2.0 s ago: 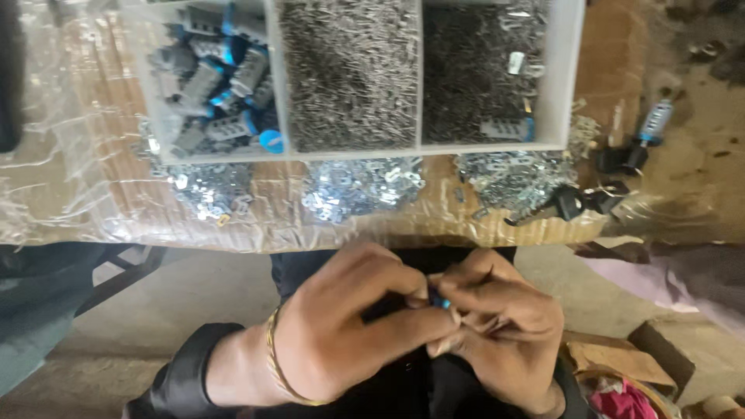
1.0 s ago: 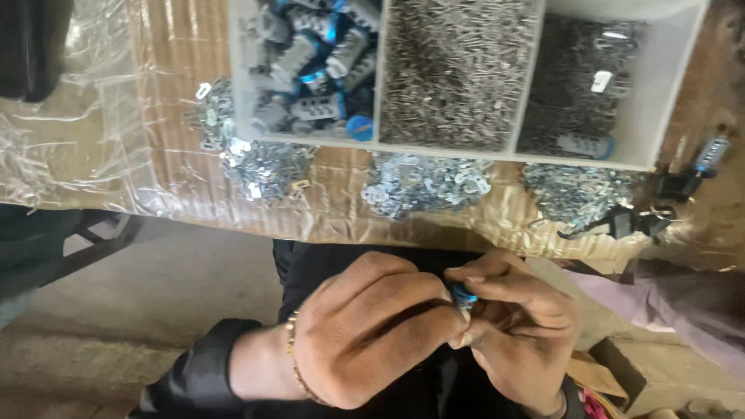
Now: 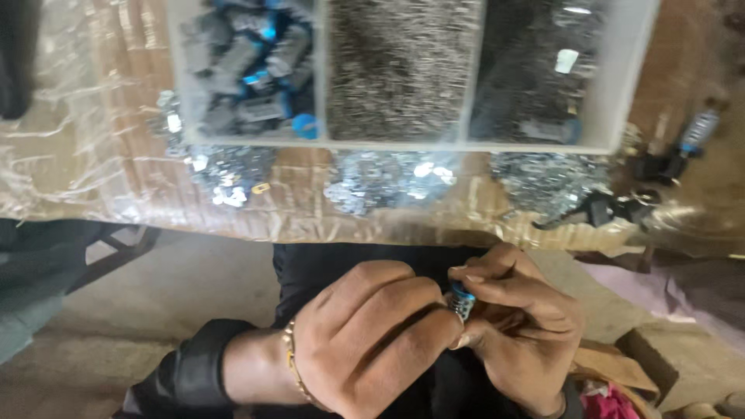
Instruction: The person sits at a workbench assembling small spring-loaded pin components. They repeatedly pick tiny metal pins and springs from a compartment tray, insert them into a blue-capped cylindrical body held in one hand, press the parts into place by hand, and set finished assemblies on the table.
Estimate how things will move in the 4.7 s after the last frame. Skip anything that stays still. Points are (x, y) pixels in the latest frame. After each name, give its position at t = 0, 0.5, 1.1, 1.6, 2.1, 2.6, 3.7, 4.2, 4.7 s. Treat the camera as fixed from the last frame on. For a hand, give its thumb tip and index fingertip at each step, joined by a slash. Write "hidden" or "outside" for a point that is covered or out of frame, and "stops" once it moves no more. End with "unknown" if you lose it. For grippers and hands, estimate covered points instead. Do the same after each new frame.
blue-capped grey lock cylinder: (461, 304) (488, 317) (540, 317) (541, 297) (477, 293) (426, 322) (459, 297) (442, 310) (659, 315)
left hand: (439, 329)/(443, 307) (507, 329)/(526, 314) (459, 263)/(476, 247) (445, 276)/(465, 247) (408, 317)/(414, 312) (422, 353)/(419, 329) (394, 308)/(407, 297) (423, 337)/(446, 336) (562, 244)/(587, 210)
right hand: (456, 326)/(470, 288) (478, 343)/(495, 296) (528, 337)/(554, 300) (527, 328)/(564, 289) (475, 324)/(497, 276) (440, 336)/(445, 309) (456, 323)/(479, 274) (449, 333)/(449, 293) (663, 344)/(665, 305)

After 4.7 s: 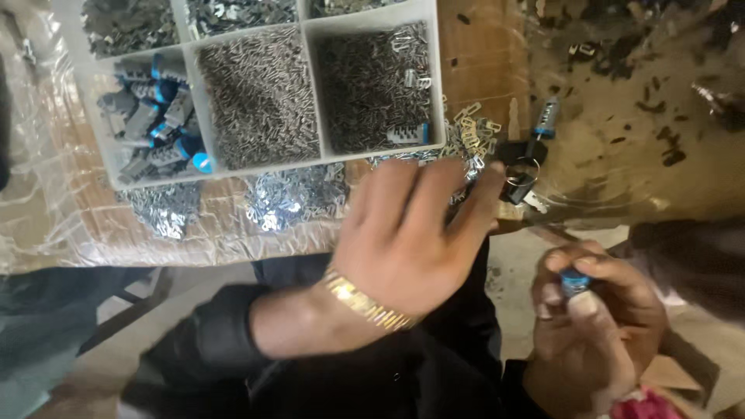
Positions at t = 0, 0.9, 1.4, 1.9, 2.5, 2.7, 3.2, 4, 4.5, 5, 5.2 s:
blue-capped grey lock cylinder: (575, 285) (332, 344) hidden hidden hidden hidden hidden hidden hidden hidden hidden
bunch of black keys with a lock cylinder attached: (521, 165) (270, 339) hidden hidden hidden hidden hidden hidden hidden hidden hidden
blue-capped grey lock cylinder: hidden hidden hidden (266, 60) (303, 68) (313, 67) (322, 82) (309, 94) (326, 97) stops
left hand: (458, 230)/(461, 196) (283, 368)/(282, 350) (119, 115)/(83, 80) (214, 117)/(185, 86) (269, 110)/(236, 88) (260, 104)/(240, 68) (257, 102)/(228, 83) (260, 101)/(218, 92) (255, 104)/(228, 109) (253, 109)/(222, 118) (263, 108)/(229, 108)
right hand: (582, 313)/(579, 275) (346, 345)/(367, 326) (387, 212)/(397, 101) (312, 56)/(290, 26) (309, 97)/(299, 19) (314, 97)/(303, 17) (327, 105)/(333, 38) (313, 114)/(306, 52) (331, 117)/(336, 60) stops

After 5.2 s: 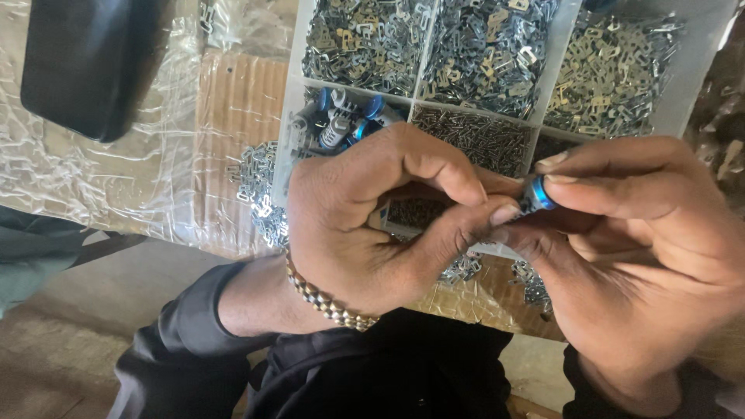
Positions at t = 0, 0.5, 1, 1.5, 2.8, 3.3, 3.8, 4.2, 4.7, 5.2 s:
blue-capped grey lock cylinder: (531, 199) (537, 187) (533, 185) (522, 189) (525, 197) (528, 213) (545, 176) (530, 198) (714, 383) (546, 384)
left hand: (493, 205)/(461, 195) (492, 175)/(482, 159) (506, 196)/(492, 175) (503, 202)/(483, 185) (487, 201)/(478, 177) (509, 230)/(493, 198) (480, 192)/(467, 174) (478, 208)/(453, 191) (657, 324)/(677, 292) outside
right hand: (524, 213)/(564, 175) (528, 207)/(573, 155) (528, 204)/(577, 157) (520, 208)/(551, 164) (524, 220)/(565, 176) (510, 216)/(555, 185) (534, 196)/(591, 146) (525, 206)/(561, 171) (652, 380)/outside (526, 401)/(572, 385)

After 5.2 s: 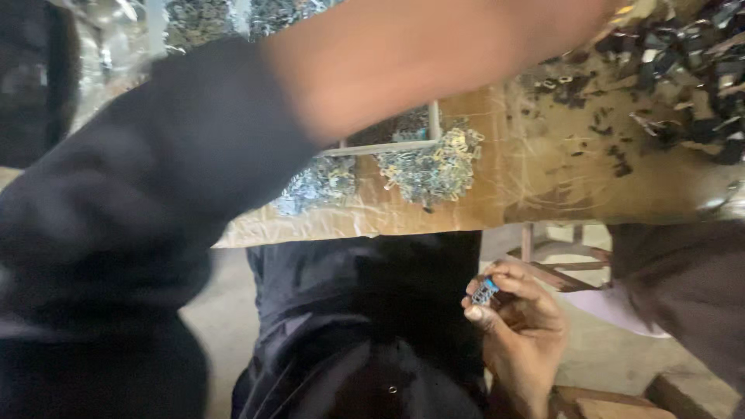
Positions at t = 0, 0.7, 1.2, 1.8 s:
blue-capped grey lock cylinder: (484, 292) (566, 191) (528, 269) (401, 287)
left hand: (500, 112)/(517, 93) (438, 228)/(454, 200) (359, 237)/(359, 219) (284, 252)/(281, 241)
right hand: (475, 315)/(504, 283) (552, 214)/(599, 184) (531, 302)/(549, 252) (395, 312)/(411, 263)

